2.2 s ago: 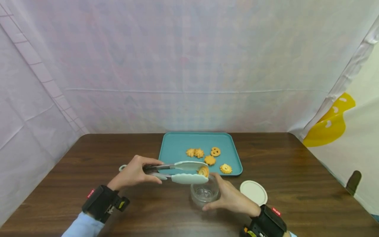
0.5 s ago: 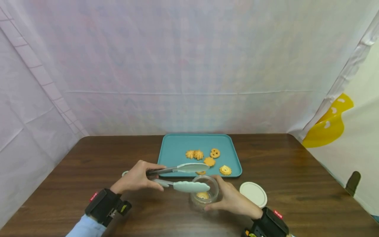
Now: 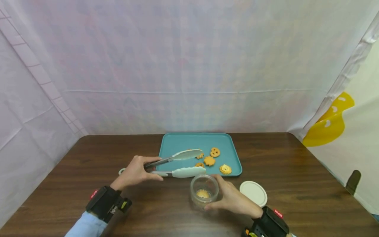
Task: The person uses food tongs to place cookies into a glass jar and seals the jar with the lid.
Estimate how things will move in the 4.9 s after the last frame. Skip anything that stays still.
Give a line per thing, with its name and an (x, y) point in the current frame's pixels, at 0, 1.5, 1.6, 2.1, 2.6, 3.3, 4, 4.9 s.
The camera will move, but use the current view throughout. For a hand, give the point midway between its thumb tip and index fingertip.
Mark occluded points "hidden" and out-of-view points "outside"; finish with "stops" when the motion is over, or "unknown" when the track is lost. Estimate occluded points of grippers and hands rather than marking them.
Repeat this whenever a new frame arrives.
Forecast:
metal tongs with mint silicone tips: (166, 167) (161, 160) (162, 159) (163, 159) (164, 158) (164, 159) (158, 159) (158, 160)
left hand: (161, 169) (160, 160) (160, 160) (162, 160) (163, 159) (164, 159) (157, 160) (155, 162)

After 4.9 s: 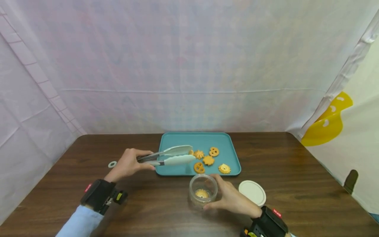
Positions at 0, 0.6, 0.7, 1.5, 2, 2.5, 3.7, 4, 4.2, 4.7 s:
metal tongs with mint silicone tips: (156, 159) (162, 168) (164, 170) (170, 179) (170, 179) (169, 179) (162, 164) (161, 161) (163, 161) (169, 165)
golden flower-shaped cookie: (191, 153) (199, 165) (201, 168) (207, 182) (207, 183) (206, 192) stops
left hand: (154, 161) (157, 169) (158, 170) (164, 179) (164, 179) (163, 179) (160, 165) (159, 161) (161, 162) (169, 165)

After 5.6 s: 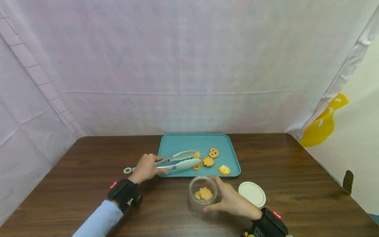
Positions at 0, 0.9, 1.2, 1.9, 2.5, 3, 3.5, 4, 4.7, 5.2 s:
metal tongs with mint silicone tips: (165, 164) (165, 167) (166, 165) (166, 166) (167, 166) (165, 166) (163, 162) (161, 164) (166, 170) (169, 177)
pretzel-shaped cookie: (198, 166) (196, 162) (195, 159) (195, 159) (197, 161) (197, 161) (196, 155) (197, 159) (203, 171) (205, 181)
left hand: (165, 165) (165, 167) (166, 165) (166, 166) (167, 168) (166, 167) (161, 163) (158, 165) (161, 171) (163, 176)

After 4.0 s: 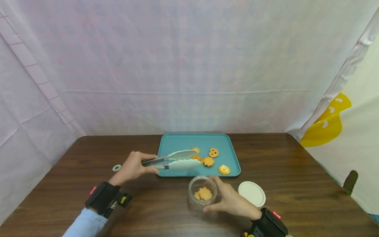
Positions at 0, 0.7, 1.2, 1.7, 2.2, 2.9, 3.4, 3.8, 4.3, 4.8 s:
metal tongs with mint silicone tips: (161, 163) (166, 170) (169, 176) (169, 178) (169, 178) (168, 179) (166, 169) (164, 164) (164, 159) (166, 157)
pretzel-shaped cookie: (197, 159) (203, 171) (205, 181) (206, 183) (198, 196) stops
left hand: (158, 165) (161, 171) (163, 176) (163, 178) (163, 179) (162, 178) (162, 171) (162, 165) (163, 160) (165, 158)

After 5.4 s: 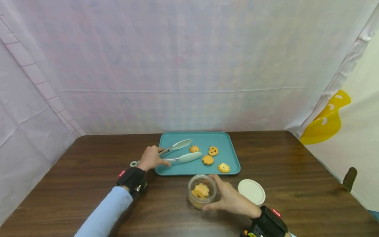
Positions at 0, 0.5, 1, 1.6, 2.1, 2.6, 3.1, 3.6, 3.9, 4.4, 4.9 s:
metal tongs with mint silicone tips: (168, 155) (168, 155) (168, 155) (168, 154) (166, 156) (162, 158) (159, 158) (160, 161) stops
golden ridged star cookie: (194, 149) (194, 149) (194, 149) (194, 148) (194, 150) (190, 150) (190, 157) stops
left hand: (166, 157) (168, 156) (168, 156) (167, 156) (167, 157) (162, 159) (158, 159) (159, 162) stops

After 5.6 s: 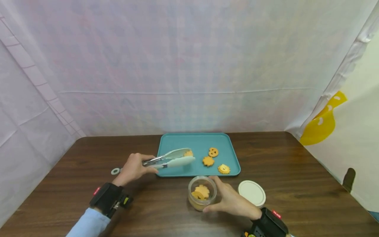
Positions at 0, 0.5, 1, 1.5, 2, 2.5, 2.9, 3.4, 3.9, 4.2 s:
metal tongs with mint silicone tips: (157, 163) (158, 167) (160, 170) (165, 176) (169, 181) (170, 182) (170, 184) (169, 184) (169, 171) (169, 168)
golden ridged star cookie: (188, 154) (192, 159) (194, 165) (199, 175) (202, 183) (204, 185) (206, 195) stops
left hand: (156, 164) (156, 168) (156, 171) (159, 177) (162, 181) (164, 182) (163, 184) (163, 184) (163, 173) (165, 169)

